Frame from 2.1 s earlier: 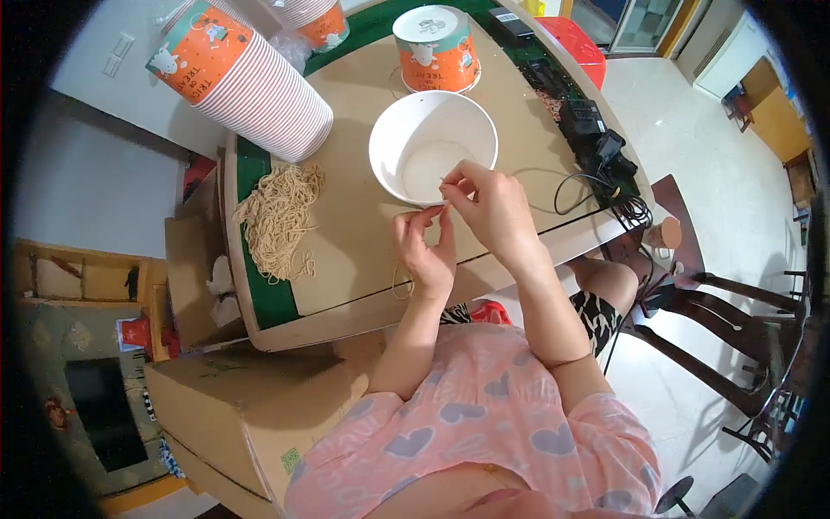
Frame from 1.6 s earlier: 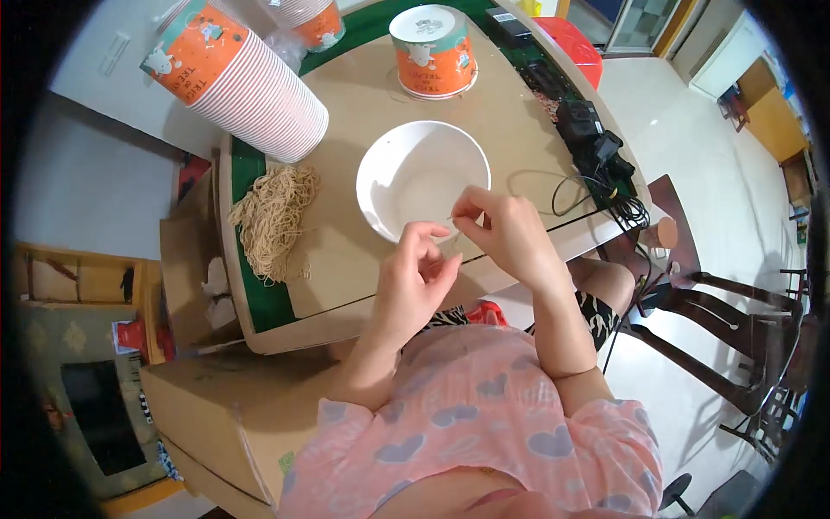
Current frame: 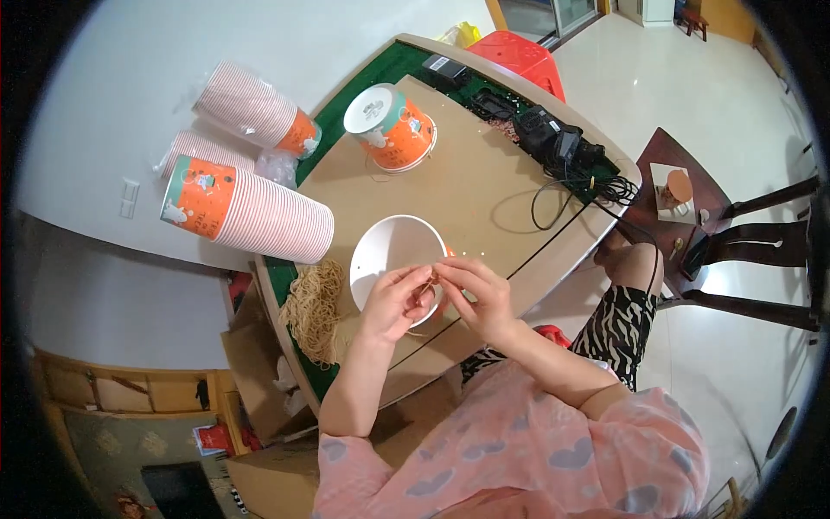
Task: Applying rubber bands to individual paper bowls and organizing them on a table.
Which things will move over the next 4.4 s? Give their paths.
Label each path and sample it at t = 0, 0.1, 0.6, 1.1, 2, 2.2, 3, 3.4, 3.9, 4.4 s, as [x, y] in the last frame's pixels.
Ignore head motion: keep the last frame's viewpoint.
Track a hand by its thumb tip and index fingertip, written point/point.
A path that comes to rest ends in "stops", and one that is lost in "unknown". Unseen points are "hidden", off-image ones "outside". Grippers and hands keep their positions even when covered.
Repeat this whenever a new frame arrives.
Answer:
tan string: [429, 280] [432, 277] [431, 277] [437, 271] [430, 274] [422, 279] [419, 285] [413, 286] [417, 285] [401, 284]
left hand: [423, 268]/[434, 273] [426, 271]/[436, 271] [426, 272]/[434, 271] [428, 278]/[431, 272] [416, 279]/[418, 272] [407, 285]/[407, 279] [412, 291]/[412, 282] [399, 290]/[401, 285] [407, 296]/[405, 292] [362, 289]/[359, 284]
right hand: [447, 280]/[442, 266] [452, 283]/[444, 266] [451, 285]/[440, 268] [449, 278]/[444, 264] [437, 284]/[440, 271] [436, 284]/[438, 272] [430, 291]/[432, 281] [430, 290]/[431, 282] [428, 289]/[432, 282] [443, 288]/[445, 279]

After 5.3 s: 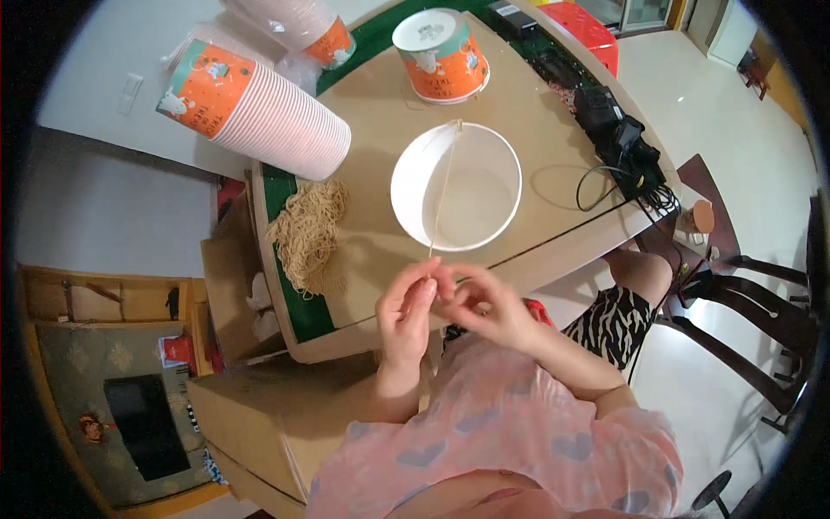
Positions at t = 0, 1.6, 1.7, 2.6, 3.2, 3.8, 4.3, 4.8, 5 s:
orange Halloween paper bucket: [456, 186] [424, 200] [423, 201] [418, 210] [417, 209] [399, 206] [394, 211] [403, 239] [397, 233]
tan string: [444, 192] [395, 241] [395, 242] [420, 281] [424, 283] [429, 284] [421, 286] [448, 252] [447, 253]
left hand: [432, 284]/[432, 254] [441, 290]/[441, 288] [438, 289]/[436, 290] [429, 243]/[441, 230] [435, 245]/[443, 233] [432, 238]/[427, 232] [416, 276]/[410, 254] [407, 247]/[397, 216] [439, 256]/[431, 233]
right hand: [455, 306]/[448, 283] [451, 305]/[452, 285] [449, 305]/[450, 285] [452, 256]/[455, 253] [453, 250]/[459, 249] [450, 243]/[451, 232] [444, 236]/[444, 228] [449, 244]/[447, 239] [449, 243]/[447, 238]

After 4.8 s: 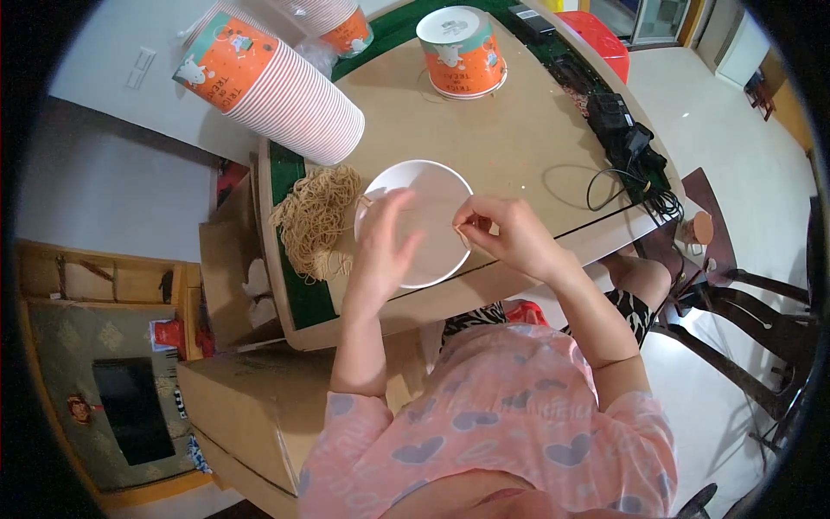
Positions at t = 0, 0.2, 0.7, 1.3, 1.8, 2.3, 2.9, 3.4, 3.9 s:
tan string: [462, 239] [460, 241] [456, 235] [459, 238] [450, 231] [451, 233] [454, 238] [443, 240] [444, 242]
left hand: [419, 233]/[412, 201] [452, 244]/[446, 219] [442, 252]/[440, 253] [447, 235]/[452, 246] [446, 234]/[449, 234] [438, 234]/[446, 225] [445, 240]/[446, 229] [430, 243]/[431, 235] [434, 246]/[433, 236]

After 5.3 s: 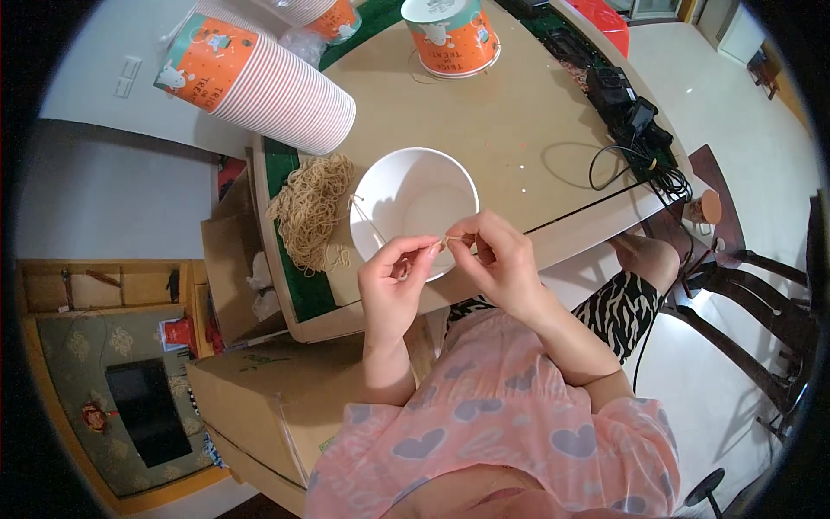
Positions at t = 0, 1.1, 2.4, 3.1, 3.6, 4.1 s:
orange Halloween paper bucket: [415, 210] [417, 207] [431, 235] [451, 226] [440, 153] outside
tan string: [444, 241] [441, 238] [436, 210] hidden hidden hidden
left hand: [430, 250]/[430, 236] [430, 239]/[428, 234] [378, 210]/[379, 203] [395, 221]/[404, 213] [367, 150]/[380, 133] [316, 141]/[320, 131]
right hand: [456, 245]/[458, 237] [456, 243]/[455, 235] [491, 225]/[496, 214] [483, 198]/[480, 186] [490, 88]/[477, 82] outside

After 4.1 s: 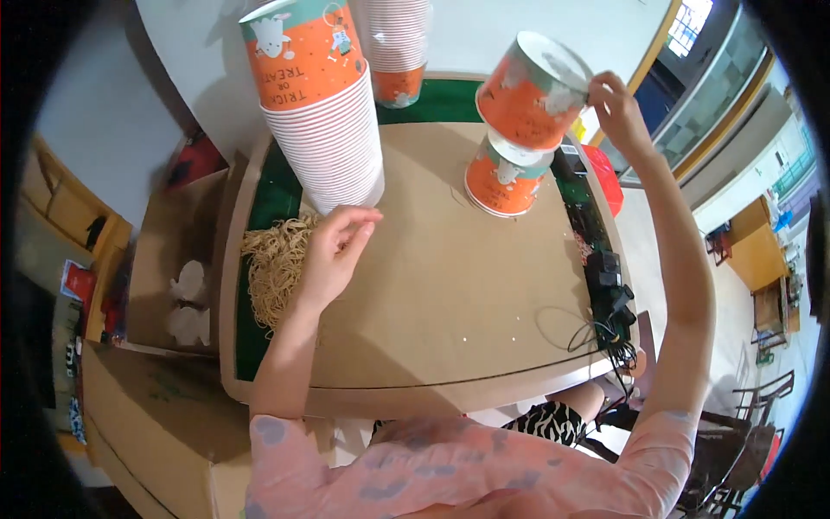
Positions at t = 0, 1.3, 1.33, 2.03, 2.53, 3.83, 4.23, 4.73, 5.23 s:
orange Halloween paper bucket: [534, 93] [509, 173] stops
orange Halloween paper bucket: [305, 52] [295, 72] [288, 72] [422, 197] hidden [471, 322] [471, 322] [461, 329] [426, 319]
orange Halloween paper bucket: hidden [331, 33] [327, 28] [409, 203] hidden [442, 232] [412, 236] [416, 206] [416, 206]
orange Halloween paper bucket: hidden [288, 15] [285, 13] [410, 306] [436, 324] [463, 142] [425, 167] [594, 259] [537, 292]
left hand: [370, 224]/[378, 216] outside outside [305, 286]/[300, 213] [379, 293]/[366, 287] [373, 69]/[379, 84] [345, 282]/[345, 272] [399, 328]/[395, 287] [362, 359]/[357, 358]
right hand: [599, 102]/[592, 96] [341, 34]/outside [327, 22]/outside [486, 279]/[518, 268] [518, 305]/[502, 303] [564, 141]/[569, 102] [493, 153]/[503, 161] [650, 287]/[640, 290] [544, 335]/[546, 352]

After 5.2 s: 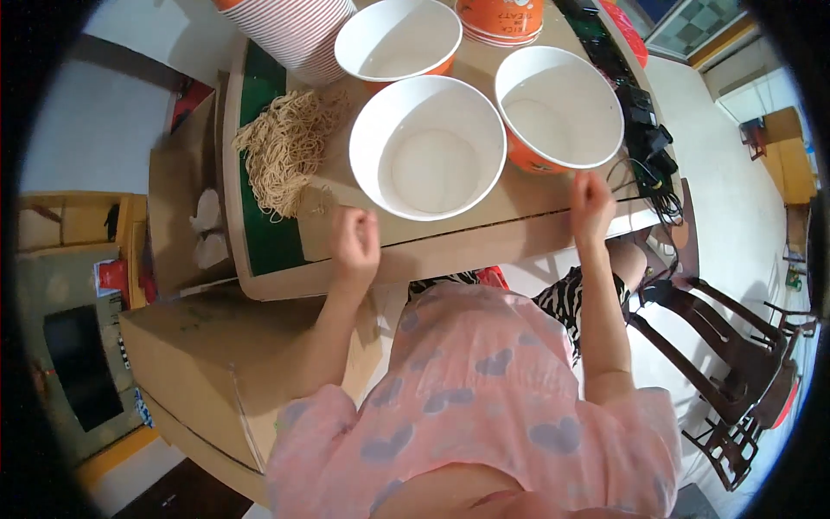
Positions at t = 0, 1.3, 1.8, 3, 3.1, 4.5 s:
left hand: [371, 216]/[365, 217] [397, 222]/[389, 228] [393, 217]/[386, 222] [392, 218]/[387, 219] [390, 217]/[386, 218] [436, 241]/[436, 237]
right hand: [577, 173]/[581, 195] [555, 188]/[563, 196] [520, 224]/[529, 230] [501, 285]/[494, 278] [499, 284]/[493, 277] [522, 237]/[520, 235]

